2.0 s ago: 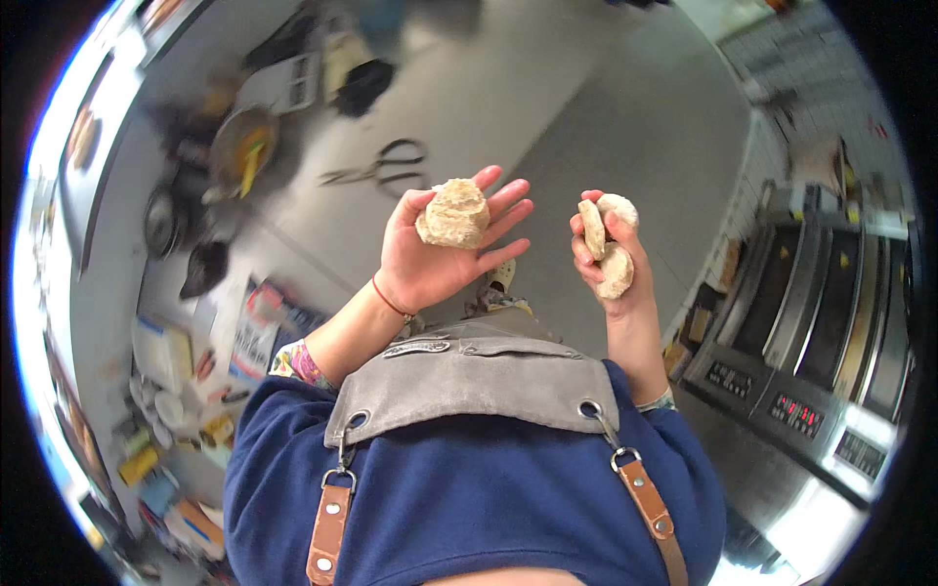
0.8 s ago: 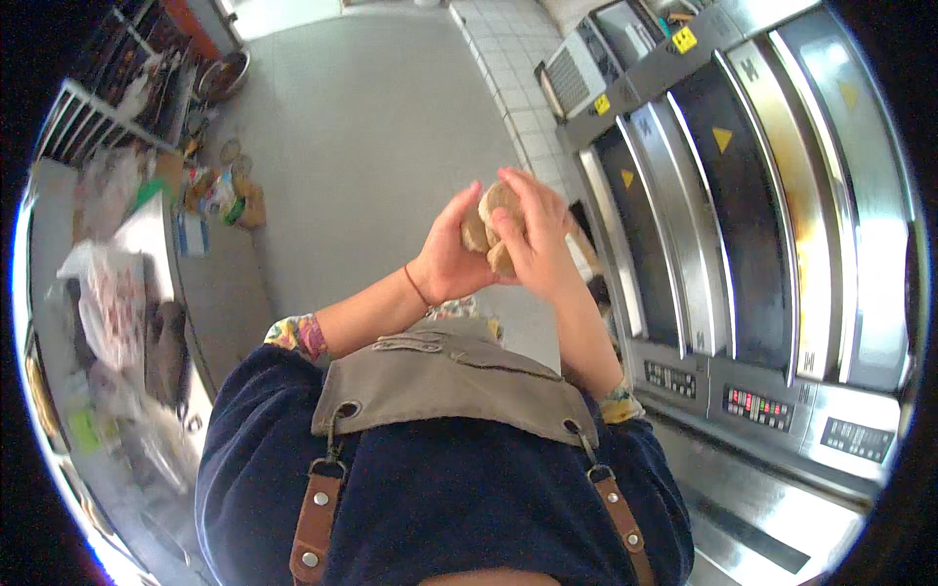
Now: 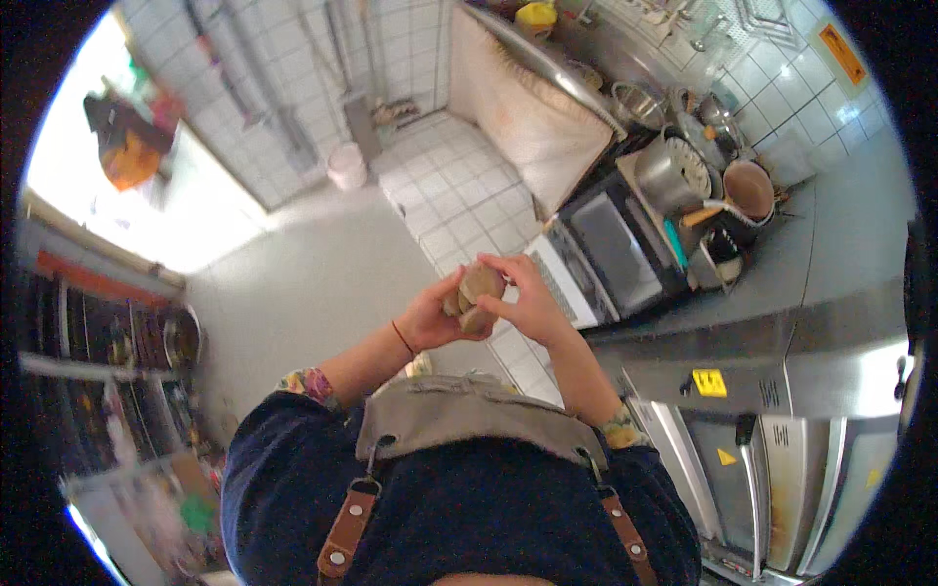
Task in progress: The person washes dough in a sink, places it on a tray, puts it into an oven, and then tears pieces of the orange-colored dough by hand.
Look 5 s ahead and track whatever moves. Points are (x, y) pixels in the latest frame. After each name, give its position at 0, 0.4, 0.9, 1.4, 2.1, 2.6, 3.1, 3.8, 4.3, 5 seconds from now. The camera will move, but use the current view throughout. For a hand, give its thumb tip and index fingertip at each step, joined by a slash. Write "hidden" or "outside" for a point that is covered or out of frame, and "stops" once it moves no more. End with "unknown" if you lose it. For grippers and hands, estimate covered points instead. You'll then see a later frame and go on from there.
stack of round beige dough patties: (473, 296) (529, 82) outside outside (580, 1) outside outside outside outside outside
metal faucet handle: hidden (594, 7) (594, 7) (596, 10) outside stops
left hand: (456, 267)/(495, 279) (528, 60)/(542, 78) outside outside outside/(593, 7) outside outside outside outside outside
right hand: (484, 305)/(486, 261) (535, 75)/(538, 67) outside (611, 15)/(604, 16) outside outside outside/(597, 3) outside outside outside

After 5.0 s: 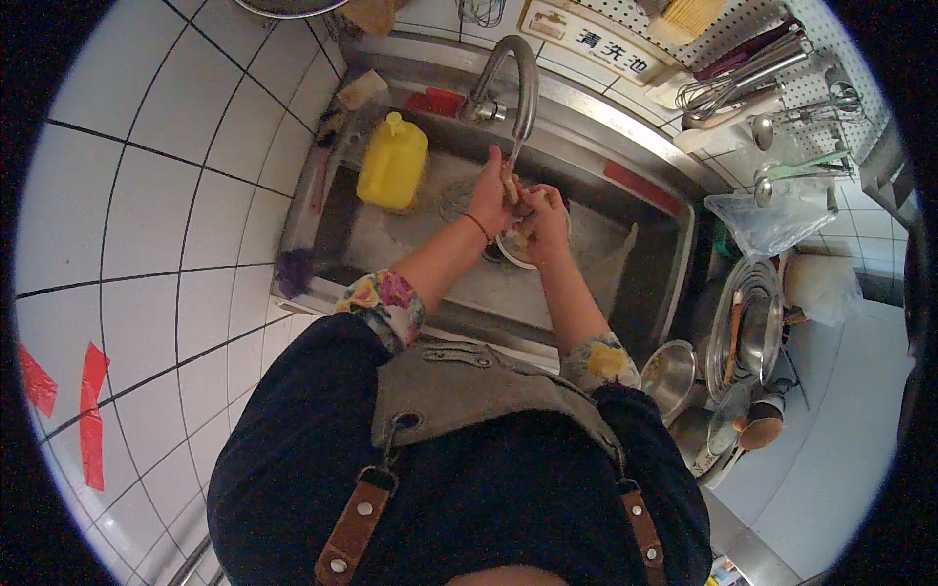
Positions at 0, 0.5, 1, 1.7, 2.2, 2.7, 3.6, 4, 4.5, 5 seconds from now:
stack of round beige dough patties: (510, 190) (507, 176) (496, 189) (499, 168) (506, 201) (494, 192) (474, 200) (468, 202) (458, 206) (469, 210)
left hand: (489, 149)/(509, 166) (510, 165)/(514, 161) (477, 143)/(499, 165) (512, 168)/(507, 158) (498, 164)/(514, 181) (506, 188)/(511, 171) (457, 176)/(479, 165) (444, 184)/(464, 172) (430, 186)/(453, 176) (446, 184)/(468, 178)
right hand: (527, 192)/(531, 187) (512, 192)/(517, 182) (494, 179)/(500, 171) (519, 201)/(515, 195) (515, 200)/(509, 200) (508, 191)/(514, 188) (490, 182)/(496, 166) (501, 179)/(506, 172) (495, 159)/(495, 185) (498, 179)/(503, 181)

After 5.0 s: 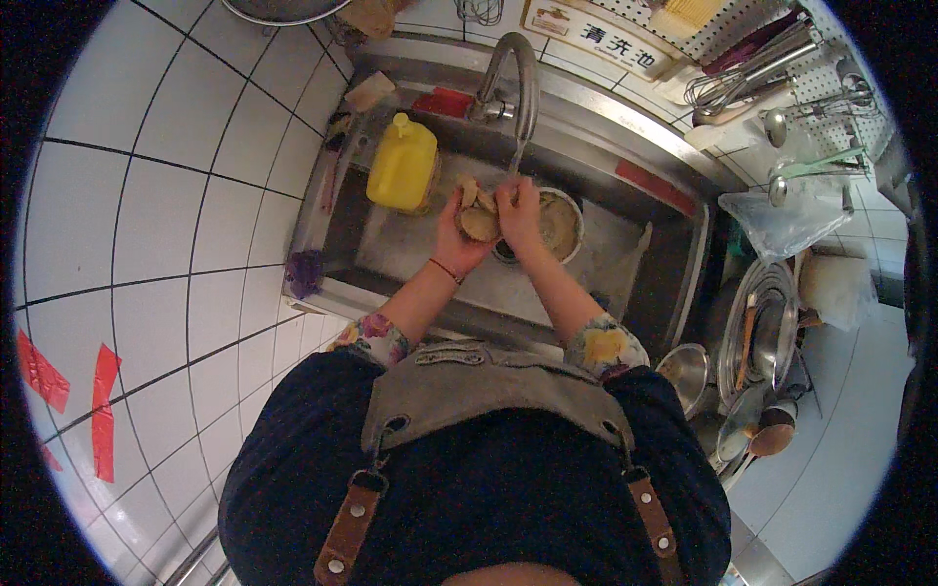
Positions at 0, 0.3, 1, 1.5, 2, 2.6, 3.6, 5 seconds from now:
left hand: (456, 188)/(476, 182) (462, 187)/(484, 182) (476, 185)/(500, 180) (480, 184)/(504, 180) (467, 183)/(490, 181) (472, 188)/(492, 185) (465, 192)/(485, 186) (473, 187)/(485, 201)
right hand: (506, 183)/(512, 185) (537, 153)/(529, 184) (495, 188)/(509, 188) (512, 189)/(522, 193) (504, 217)/(506, 191) (507, 193)/(511, 186) (503, 192)/(504, 188) (504, 182)/(497, 185)

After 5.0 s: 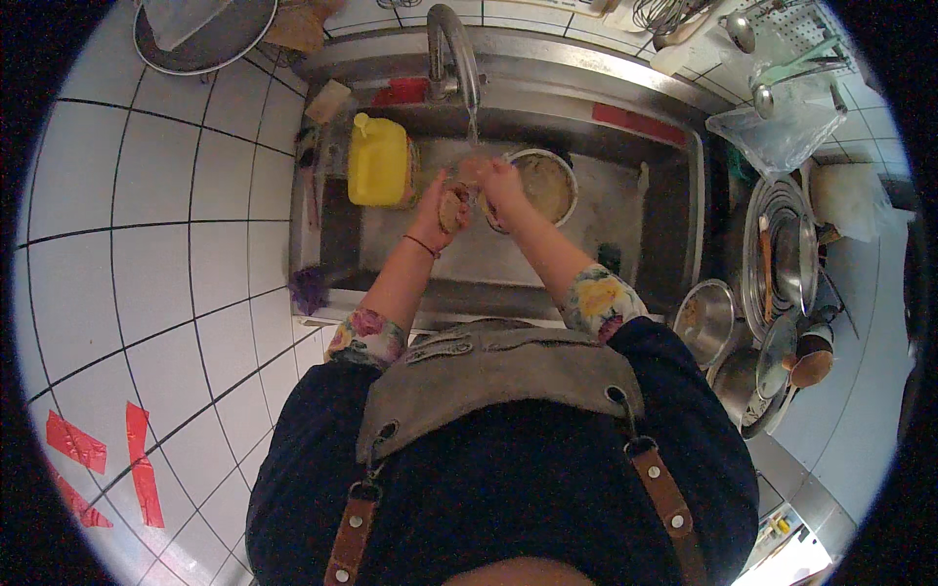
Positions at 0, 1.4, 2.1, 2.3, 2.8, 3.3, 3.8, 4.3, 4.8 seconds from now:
stack of round beige dough patties: (451, 208) (487, 169) (477, 183) (473, 180) (483, 188) (473, 193) (460, 201) (451, 204) (471, 205)
small bunch of round beige dough patties: (491, 205) (530, 187) (511, 185) (514, 187) (507, 189) (504, 182) (501, 174) (484, 172) hidden
left hand: (449, 173)/(464, 183) (503, 176)/(506, 164) (482, 160)/(485, 168) (469, 165)/(479, 160) (472, 165)/(488, 171) (461, 170)/(476, 170) (451, 185)/(462, 182) (443, 182)/(457, 179) (468, 186)/(473, 195)
right hand: (477, 161)/(472, 165) (532, 171)/(526, 171) (510, 168)/(505, 170) (516, 167)/(510, 170) (507, 173)/(502, 173) (474, 163)/(483, 176) (485, 159)/(487, 169) (473, 161)/(478, 175) (485, 179)/(488, 186)

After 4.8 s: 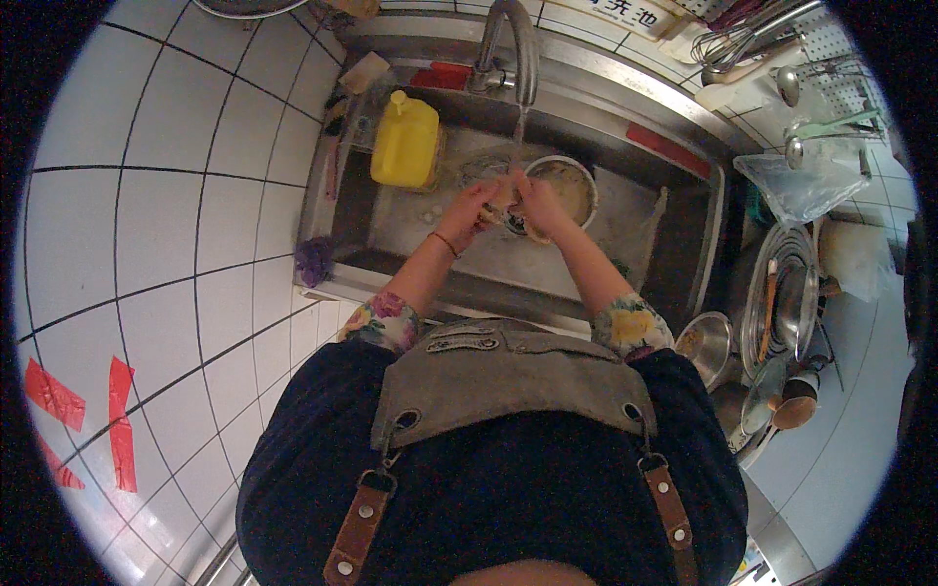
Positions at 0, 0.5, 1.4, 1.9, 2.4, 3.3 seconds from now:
stack of round beige dough patties: (494, 204) (490, 199) (497, 191) (495, 204) (468, 198) (523, 181)
left hand: (496, 185)/(498, 194) (484, 186)/(489, 197) (502, 172)/(504, 186) (491, 176)/(504, 192) (458, 175)/(478, 187) (529, 153)/(528, 167)
right hand: (511, 181)/(511, 188) (501, 177)/(495, 174) (512, 166)/(506, 177) (534, 161)/(519, 179) (500, 167)/(499, 155) (533, 156)/(531, 156)

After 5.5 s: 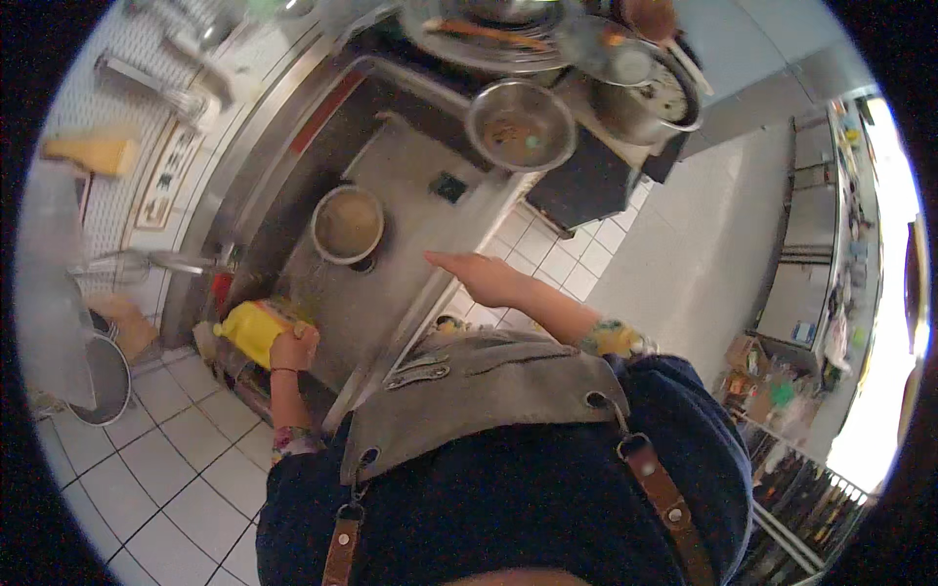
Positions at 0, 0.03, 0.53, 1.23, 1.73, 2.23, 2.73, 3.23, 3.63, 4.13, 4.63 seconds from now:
stack of round beige dough patties: (303, 333) (308, 323) (499, 307) (786, 232) (843, 243) (853, 211) (842, 160) (839, 149) (878, 186) (880, 222) (879, 229)
small bunch of round beige dough patties: hidden hidden hidden hidden (843, 258) (852, 218) (848, 204) (853, 213) (882, 221) (878, 231) (881, 241)
left hand: (315, 333)/(306, 341) (320, 320)/(309, 327) (540, 248)/(529, 256) (792, 228)/(784, 232) (849, 242)/(840, 244) (857, 217)/(852, 214) (844, 161)/(841, 161) (840, 152)/(838, 150) (879, 188)/(878, 189) (882, 226)/(880, 223) (880, 230)/(881, 234)
right hand: (477, 285)/(437, 259) (499, 283)/(462, 258) (742, 371)/(746, 360) (757, 369)/(754, 373) (845, 257)/(844, 253) (854, 215)/(851, 213) (849, 206)/(846, 205) (854, 214)/(854, 217) (882, 221)/(882, 224) (879, 231)/(879, 236) (881, 241)/(883, 245)

